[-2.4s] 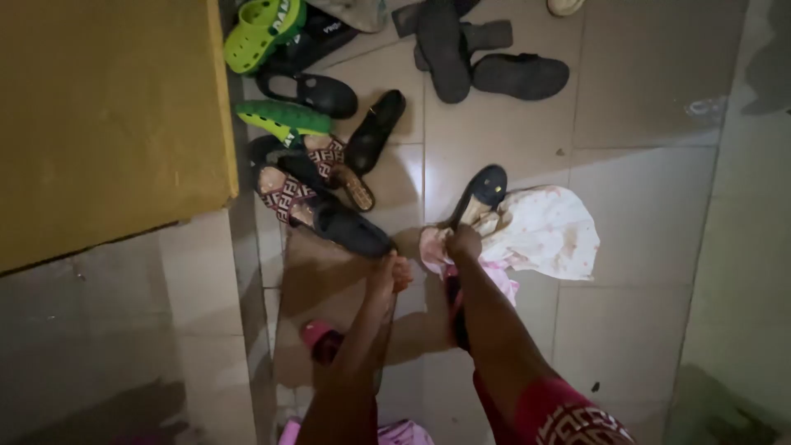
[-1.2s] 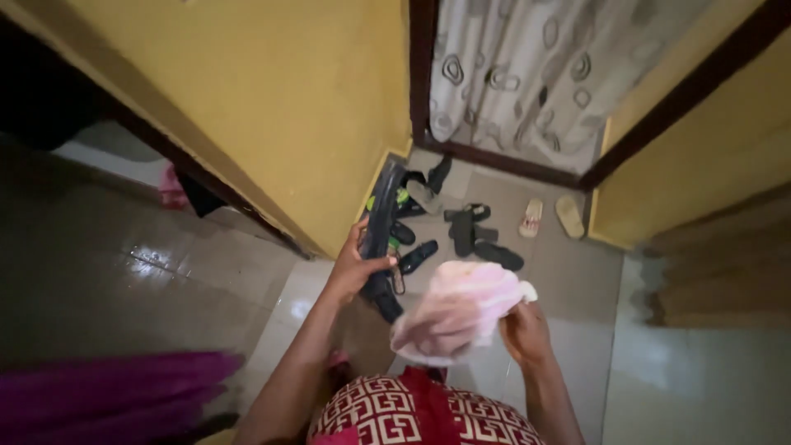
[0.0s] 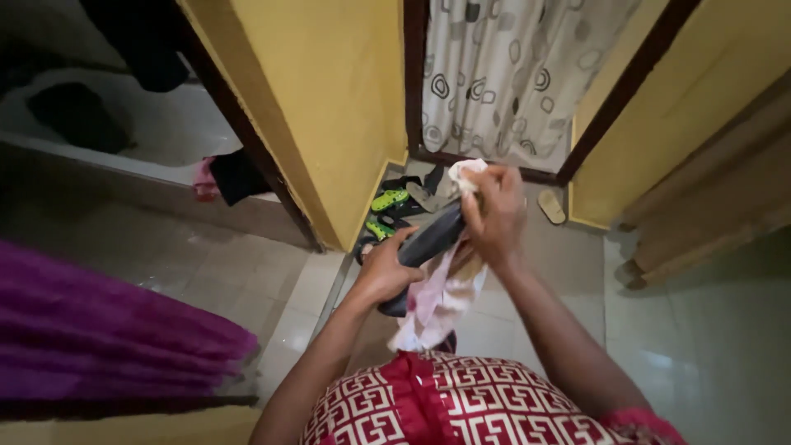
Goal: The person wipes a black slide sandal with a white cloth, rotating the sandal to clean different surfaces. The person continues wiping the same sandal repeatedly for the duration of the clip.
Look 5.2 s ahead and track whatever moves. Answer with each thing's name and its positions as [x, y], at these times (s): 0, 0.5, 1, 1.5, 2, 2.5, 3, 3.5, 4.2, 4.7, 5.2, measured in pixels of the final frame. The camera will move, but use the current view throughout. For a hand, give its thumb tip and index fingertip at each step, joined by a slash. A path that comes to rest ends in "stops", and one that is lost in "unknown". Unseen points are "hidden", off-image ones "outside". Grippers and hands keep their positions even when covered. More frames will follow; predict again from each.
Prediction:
black loafer-style shoe: [423, 247] [420, 234] [427, 231] [420, 194] [418, 204] [375, 192] [401, 206] [396, 208] [393, 216] [399, 227] [397, 209]
white and pink cloth: [442, 278] [453, 240] [458, 217] [448, 226] [441, 242] [420, 248] [432, 231] [405, 232] [426, 247] [460, 230] [419, 248]
left hand: [422, 273]/[412, 226] [425, 253]/[422, 225] [447, 247]/[434, 189] [435, 218]/[414, 170] [424, 217]/[409, 175] [384, 196]/[365, 158] [410, 222]/[395, 181] [403, 218]/[393, 182] [403, 209]/[398, 191] [403, 187]/[411, 181] [404, 170]/[404, 164]
right hand: [472, 186]/[476, 171] [452, 183]/[440, 166] [473, 141]/[459, 142] [435, 139]/[439, 143] [426, 156]/[421, 165] [419, 219]/[429, 181] [406, 160]/[392, 168] [400, 184]/[389, 173] [434, 190]/[432, 172] [410, 168]/[404, 152] [428, 164]/[428, 143]

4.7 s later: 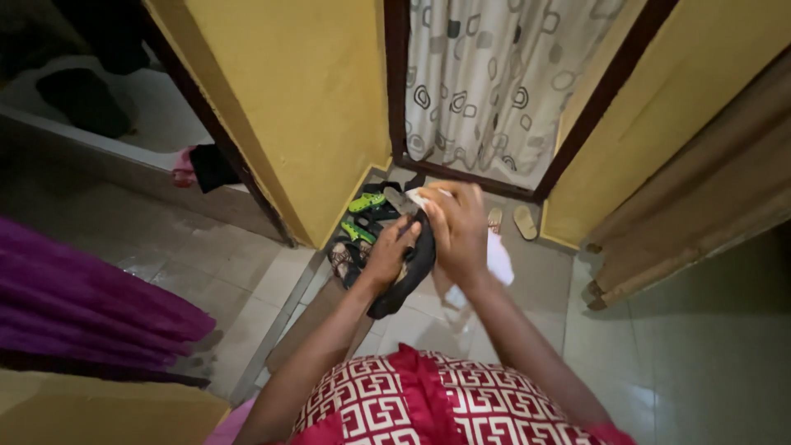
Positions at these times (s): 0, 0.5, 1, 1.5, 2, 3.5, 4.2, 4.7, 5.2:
black loafer-style shoe: [410, 265] [411, 247] [415, 248] [417, 246] [417, 248] [413, 253] [416, 242] [427, 255] [432, 260]
white and pink cloth: [470, 272] [426, 285] [425, 283] [440, 279] [443, 273] [420, 278] [444, 276] [456, 264] [471, 255]
left hand: [420, 226]/[428, 222] [423, 210]/[424, 205] [420, 210]/[424, 203] [431, 220]/[425, 220] [436, 222]/[435, 219] [428, 211]/[432, 216] [424, 230]/[425, 207] [415, 216]/[451, 231] [416, 221]/[451, 241]
right hand: [428, 205]/[424, 190] [446, 205]/[448, 185] [442, 246]/[447, 225] [452, 211]/[456, 201] [459, 222]/[458, 208] [429, 228]/[438, 203] [434, 201]/[434, 181] [450, 204]/[457, 196] [490, 184]/[493, 171]

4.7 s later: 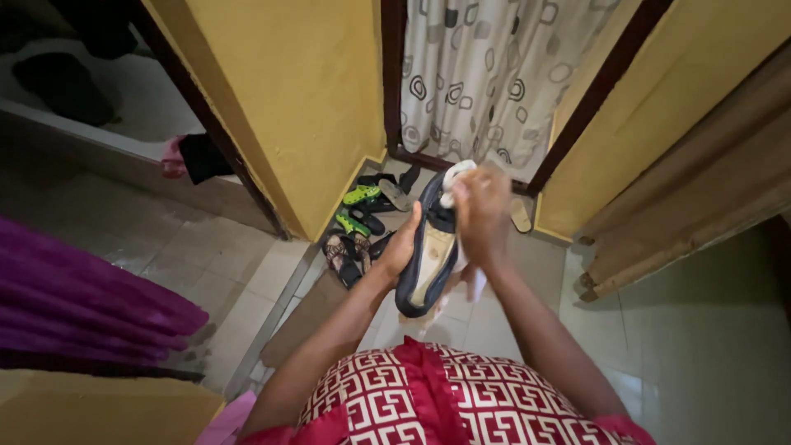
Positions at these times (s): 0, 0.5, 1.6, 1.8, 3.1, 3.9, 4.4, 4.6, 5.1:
black loafer-style shoe: [429, 245] [433, 249] [413, 260] [415, 257] [385, 198] [402, 251] [389, 206] [390, 204] [408, 242]
white and pink cloth: [460, 253] [474, 243] [439, 247] [455, 241] [413, 296] [431, 252] [400, 286] [407, 284] [429, 282]
left hand: [416, 205]/[452, 220] [417, 210]/[452, 230] [429, 230]/[431, 214] [432, 244]/[424, 214] [373, 193]/[386, 192] [408, 219]/[424, 215] [377, 197]/[397, 197] [399, 206]/[398, 195] [402, 219]/[424, 222]
right hand: [453, 193]/[460, 184] [494, 171]/[497, 158] [435, 220]/[432, 203] [443, 223]/[431, 208] [410, 250]/[415, 244] [418, 175]/[426, 162] [402, 263]/[396, 247] [408, 265]/[396, 251] [422, 214]/[431, 207]

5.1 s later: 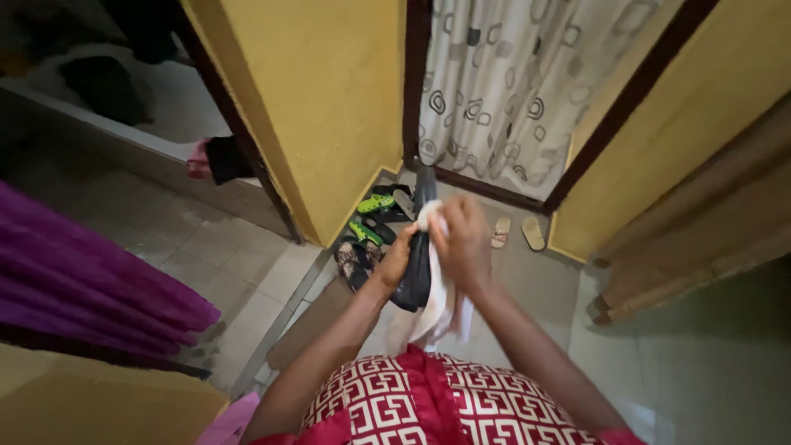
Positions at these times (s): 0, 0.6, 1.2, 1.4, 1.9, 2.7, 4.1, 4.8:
black loafer-style shoe: [418, 245] [421, 238] [419, 226] [420, 237] [426, 247] [388, 221] [275, 197] [243, 206]
white and pink cloth: [436, 284] [448, 261] [439, 273] [443, 269] [460, 271] [424, 285] [341, 284] [347, 286]
left hand: [413, 222]/[435, 226] [440, 256]/[433, 222] [425, 237]/[412, 203] [426, 247]/[414, 208] [435, 252]/[428, 226] [375, 198]/[398, 201] [281, 186]/[272, 183] [236, 197]/[237, 183]
right hand: [433, 217]/[442, 210] [445, 180]/[453, 170] [442, 200]/[451, 195] [449, 196]/[457, 192] [452, 192]/[458, 186] [412, 221]/[424, 202] [346, 264]/[334, 238] [356, 261]/[341, 243]

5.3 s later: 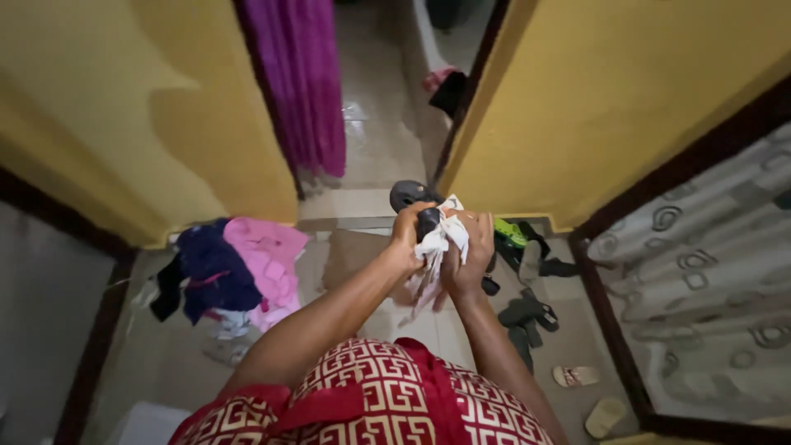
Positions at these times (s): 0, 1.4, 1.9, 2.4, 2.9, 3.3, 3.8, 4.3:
black loafer-style shoe: [418, 210] [389, 207] [380, 165] [411, 195] [419, 213] [412, 196] [412, 196] [412, 220]
white and pink cloth: [436, 251] [394, 295] [418, 263] [401, 265] [433, 243] [399, 269] [396, 288] [425, 255]
left hand: [431, 202]/[442, 210] [384, 211]/[391, 213] [381, 196]/[379, 182] [402, 202]/[394, 192] [397, 201]/[415, 202] [376, 194]/[392, 195] [382, 198]/[394, 197] [399, 198]/[416, 205]
right hand: [449, 229]/[450, 212] [446, 250]/[445, 238] [366, 267]/[375, 237] [413, 220]/[422, 198] [434, 200]/[439, 183] [404, 242]/[397, 225] [419, 230]/[415, 212] [436, 201]/[446, 186]

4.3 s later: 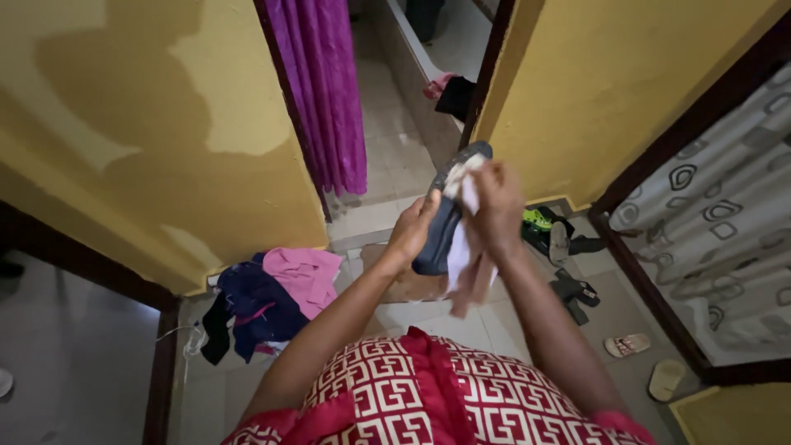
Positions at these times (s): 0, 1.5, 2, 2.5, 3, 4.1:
black loafer-style shoe: [445, 210] [424, 173] [405, 155] [394, 162] [386, 156] [374, 163]
white and pink cloth: [465, 241] [431, 240] [420, 241] [418, 241] [414, 240] [422, 229]
left hand: [431, 191]/[444, 197] [392, 183]/[421, 186] [382, 168]/[398, 169] [407, 175]/[396, 173] [391, 159]/[377, 167] [367, 163]/[399, 166]
right hand: [464, 188]/[473, 171] [421, 240]/[428, 223] [419, 230]/[425, 209] [415, 242]/[424, 223] [413, 239]/[415, 218] [438, 227]/[444, 209]

